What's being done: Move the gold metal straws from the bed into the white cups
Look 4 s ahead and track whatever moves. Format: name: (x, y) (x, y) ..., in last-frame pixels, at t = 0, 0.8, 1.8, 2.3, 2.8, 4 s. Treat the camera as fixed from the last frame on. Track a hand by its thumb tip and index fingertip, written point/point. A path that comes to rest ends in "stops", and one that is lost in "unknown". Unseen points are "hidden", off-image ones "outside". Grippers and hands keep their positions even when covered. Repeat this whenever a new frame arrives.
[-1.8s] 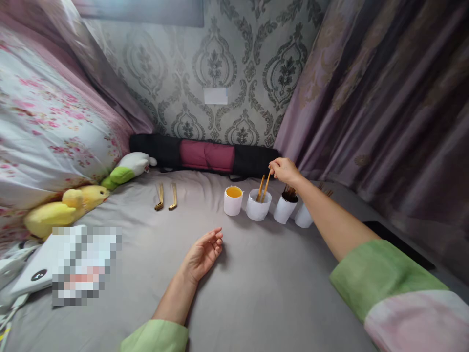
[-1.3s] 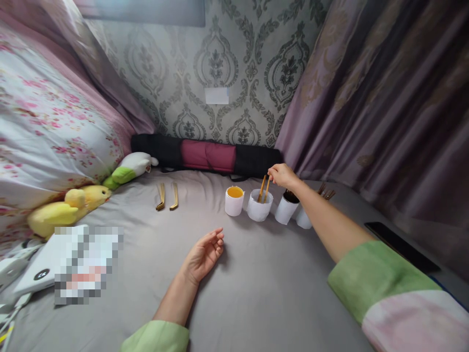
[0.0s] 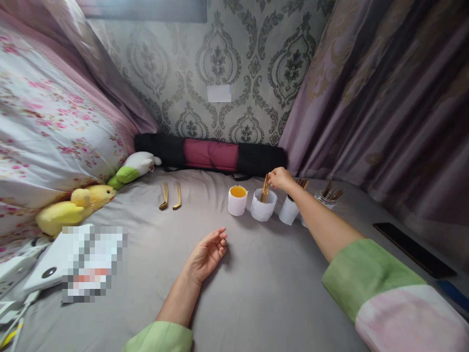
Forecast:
right hand: (267, 174)/(267, 179) (267, 171)/(267, 180) (275, 164)/(273, 171) (278, 163)/(275, 170) (281, 169)/(278, 178) (245, 225)/(243, 234)

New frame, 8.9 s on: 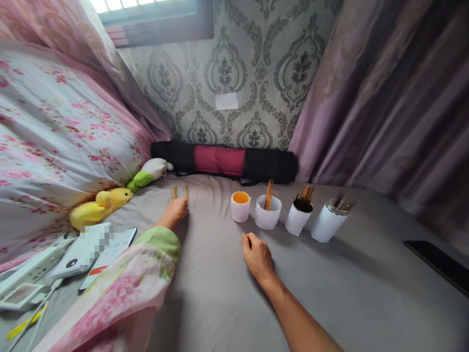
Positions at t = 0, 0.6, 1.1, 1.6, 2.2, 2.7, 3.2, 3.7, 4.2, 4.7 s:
gold metal straw: hidden hidden hidden hidden (195, 201) (201, 209) (208, 218) (213, 213) (224, 212) (238, 221)
right hand: (246, 237)/(244, 245) (246, 236)/(244, 245) (246, 237)/(245, 246) (246, 236)/(245, 245) (246, 236)/(245, 246) (246, 236)/(244, 245) (246, 235)/(243, 243) (246, 236)/(243, 243) (245, 236)/(242, 241) (244, 236)/(242, 234)

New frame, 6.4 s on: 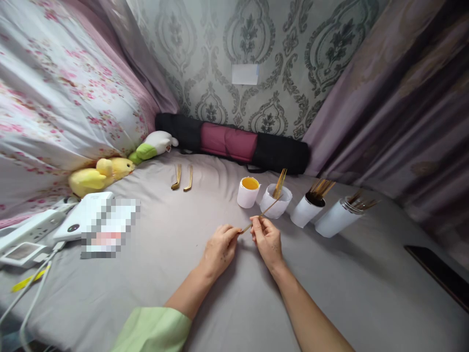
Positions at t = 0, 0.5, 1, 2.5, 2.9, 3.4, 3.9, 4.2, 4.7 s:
gold metal straw: (260, 216) (261, 216) (260, 217) (262, 223) (263, 223) (269, 216) (306, 181) (305, 177) (296, 183)
left hand: (237, 236)/(245, 232) (240, 238)/(245, 231) (243, 243)/(246, 232) (247, 246)/(249, 240) (247, 247)/(249, 240) (244, 242)/(247, 237) (231, 229)/(236, 226) stops
right hand: (255, 221)/(251, 220) (257, 220)/(252, 219) (259, 219)/(253, 221) (283, 201)/(274, 204) (288, 194)/(281, 198) (296, 188)/(291, 194) (340, 152)/(332, 160) (334, 147)/(325, 154) (310, 160)/(302, 166)

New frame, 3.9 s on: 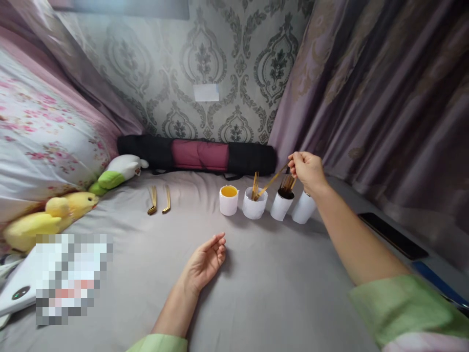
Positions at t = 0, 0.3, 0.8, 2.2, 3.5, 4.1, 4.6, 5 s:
gold metal straw: (273, 180) (272, 177) (267, 183) (261, 188) stops
right hand: (292, 151)/(289, 159) (288, 148)/(284, 155) (274, 161)/(269, 167) (263, 172)/(260, 177) (262, 174)/(260, 179) (270, 172)/(264, 177) unknown

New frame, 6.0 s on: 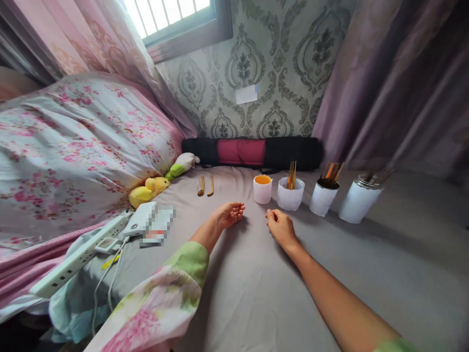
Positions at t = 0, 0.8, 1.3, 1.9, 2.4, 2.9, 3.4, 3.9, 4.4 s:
left hand: (242, 205)/(243, 205) (217, 192)/(215, 192) (211, 194)/(211, 193) stops

